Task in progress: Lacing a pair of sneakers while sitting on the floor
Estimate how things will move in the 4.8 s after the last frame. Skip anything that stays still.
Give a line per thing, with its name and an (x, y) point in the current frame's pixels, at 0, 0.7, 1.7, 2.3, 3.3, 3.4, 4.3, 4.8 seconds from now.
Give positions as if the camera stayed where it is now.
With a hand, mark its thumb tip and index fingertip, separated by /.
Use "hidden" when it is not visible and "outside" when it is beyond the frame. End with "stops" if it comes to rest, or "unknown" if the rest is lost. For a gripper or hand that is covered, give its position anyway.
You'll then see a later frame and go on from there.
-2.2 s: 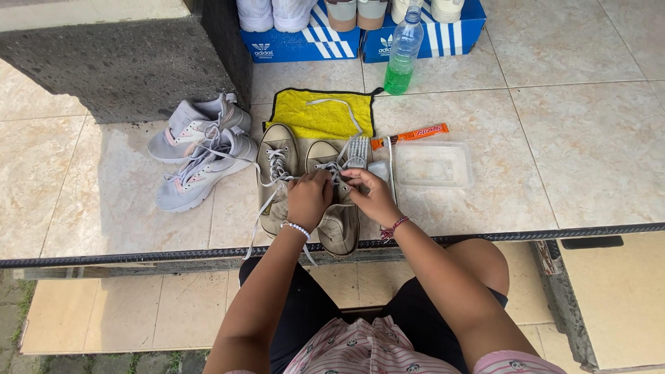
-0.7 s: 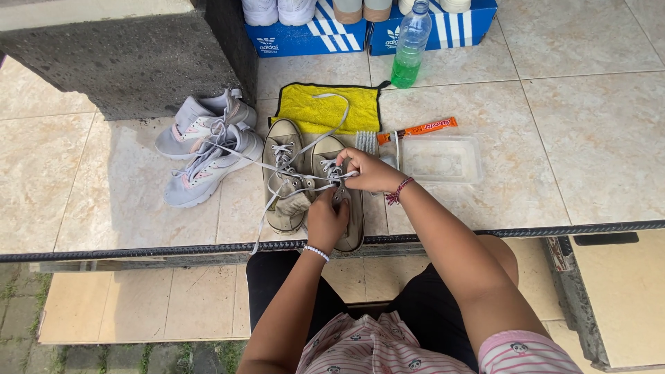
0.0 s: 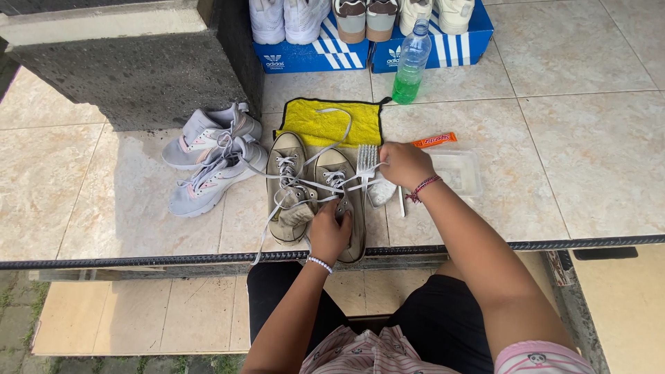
white flat shoelace: (348, 180) (351, 169) (350, 184) (347, 184) (341, 186) (342, 186) (340, 191) (333, 188)
left hand: (346, 213)/(341, 203) (346, 214)/(341, 202) (347, 212)/(342, 202) (360, 219)/(345, 194) (334, 200)/(336, 197) (335, 194)/(335, 194) (333, 205)/(335, 200) (320, 198)/(317, 195)
right hand: (383, 167)/(382, 163) (378, 121)/(369, 120) (379, 183)/(380, 185) (363, 160)/(357, 147) (359, 204)/(353, 190) stops

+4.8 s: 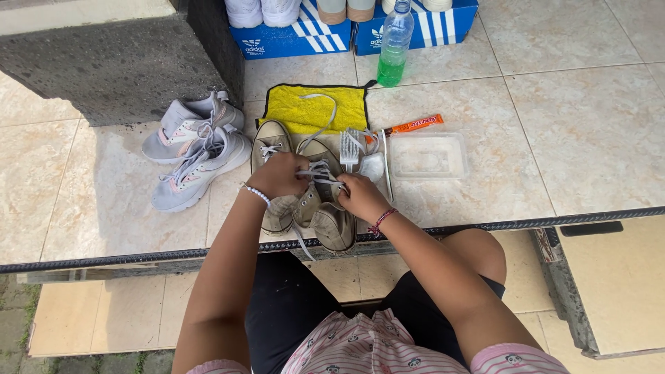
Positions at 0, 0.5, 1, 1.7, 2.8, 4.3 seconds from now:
white flat shoelace: (318, 172) (311, 164) (308, 158) (295, 147) (302, 138) (316, 164)
left hand: (305, 183)/(301, 181) (281, 136)/(284, 150) (287, 128)/(275, 122) (269, 109)/(235, 83) (270, 91)/(287, 88) (327, 182)/(327, 178)
right hand: (342, 191)/(338, 178) (343, 189)/(338, 179) (345, 188)/(341, 178) (345, 189)/(341, 179) (345, 189)/(342, 179) (329, 170)/(328, 169)

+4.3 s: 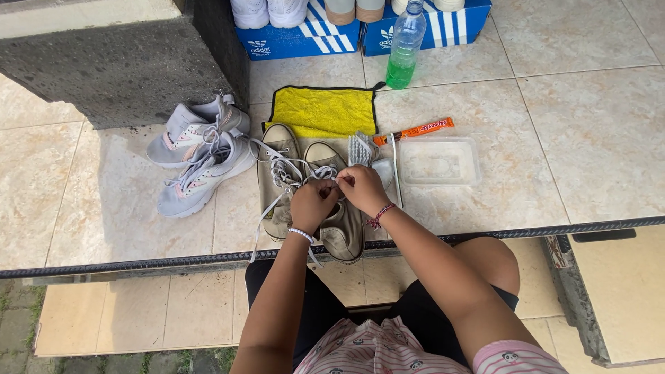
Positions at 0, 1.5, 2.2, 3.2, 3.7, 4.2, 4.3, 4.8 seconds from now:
white flat shoelace: (325, 173) (332, 166) (356, 154) (364, 148) (357, 139) (335, 160) (335, 160) (329, 151)
left hand: (336, 193)/(336, 188) (339, 195)/(329, 189) (341, 197)/(330, 186) (336, 197)/(331, 184) (332, 194)/(325, 177) (328, 188)/(326, 180) (327, 187)/(324, 186) (328, 193)/(323, 193)
right hand: (339, 180)/(337, 178) (339, 141)/(345, 141) (380, 109)/(394, 99) (412, 103)/(439, 102) (374, 72)/(365, 71) (369, 104)/(355, 91) (355, 131)/(341, 123) (328, 181)/(330, 184)

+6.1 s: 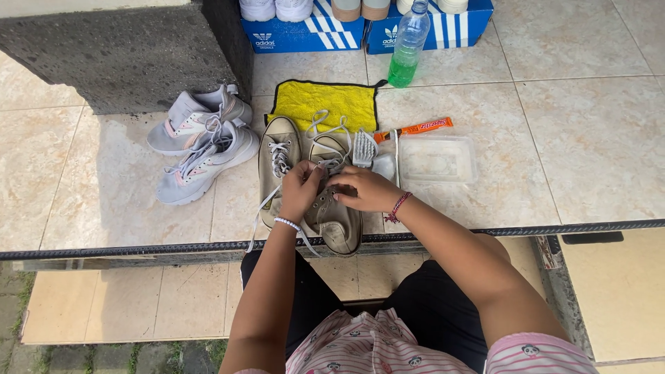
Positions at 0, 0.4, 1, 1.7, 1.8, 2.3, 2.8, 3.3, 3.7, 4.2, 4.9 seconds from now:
white flat shoelace: (328, 158) (326, 158) (313, 151) (298, 154) (296, 154) (315, 165) (330, 157) (334, 159) (333, 158) (331, 153) (343, 145)
left hand: (319, 166)/(321, 175) (304, 159)/(308, 159) (288, 115)/(288, 122) (235, 104)/(249, 111) (238, 111)/(237, 110) (250, 176)/(247, 163) (329, 183)/(320, 169) (326, 171)/(331, 169) (329, 175)/(330, 163) stops
right hand: (337, 194)/(332, 184) (339, 196)/(335, 189) (339, 197)/(335, 190) (338, 197)/(340, 193) (338, 198)/(340, 194) (336, 181)/(347, 191) (347, 174)/(355, 186) (344, 165)/(342, 161) (340, 161)/(342, 166) (343, 159)/(336, 156) (370, 125)/(370, 103)

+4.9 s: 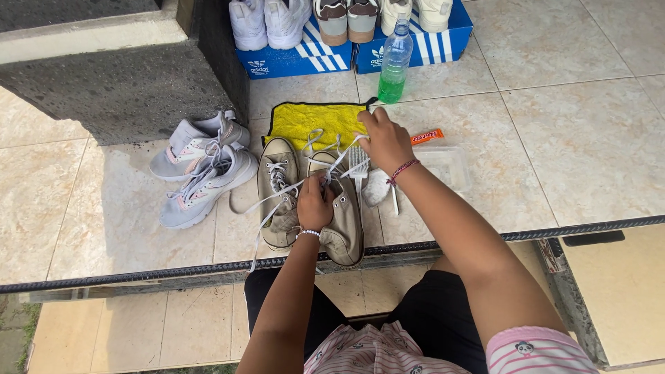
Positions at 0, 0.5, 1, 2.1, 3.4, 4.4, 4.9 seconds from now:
white flat shoelace: (338, 161) (354, 140) (349, 139) (308, 186) (322, 168) (329, 159) (335, 165)
left hand: (326, 190)/(323, 177) (327, 188)/(322, 181) (329, 183)/(323, 172) (265, 200)/(270, 195) (326, 215)/(306, 178) (323, 205)/(311, 209) (321, 179)/(315, 170)
right hand: (362, 141)/(361, 120) (375, 65)/(387, 72) (363, 66)/(360, 96) (331, 173)/(323, 174) (324, 140)/(320, 137) (334, 121)/(322, 120) (342, 144)/(334, 142)

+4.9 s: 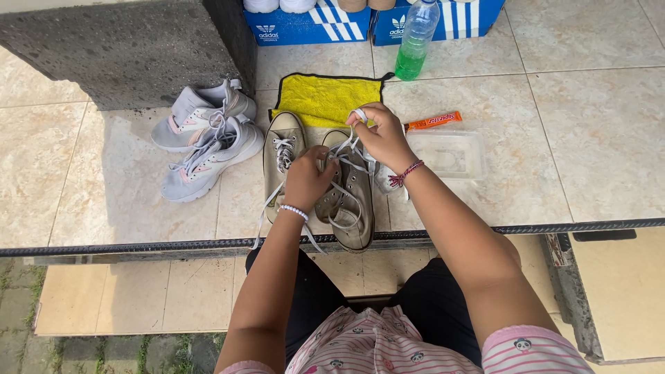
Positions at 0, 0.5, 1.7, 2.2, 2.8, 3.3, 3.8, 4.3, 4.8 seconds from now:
white flat shoelace: (348, 148) (359, 131) (345, 133) (334, 133) (352, 144) (315, 141) (319, 148) (333, 142) (349, 135)
left hand: (333, 161)/(326, 151) (338, 126)/(344, 122) (330, 121)/(336, 118) (262, 119)/(262, 111) (338, 153)/(335, 155) (238, 80)/(248, 88) (348, 177)/(343, 170) (345, 169)/(342, 166) (344, 121)/(327, 134)
right hand: (358, 125)/(349, 122) (359, 166)/(371, 130) (350, 119)/(351, 94) (383, 139)/(375, 145) (366, 145)/(383, 105) (349, 191)/(356, 151) (352, 194)/(353, 167) (350, 194)/(355, 171) (351, 188)/(355, 165)

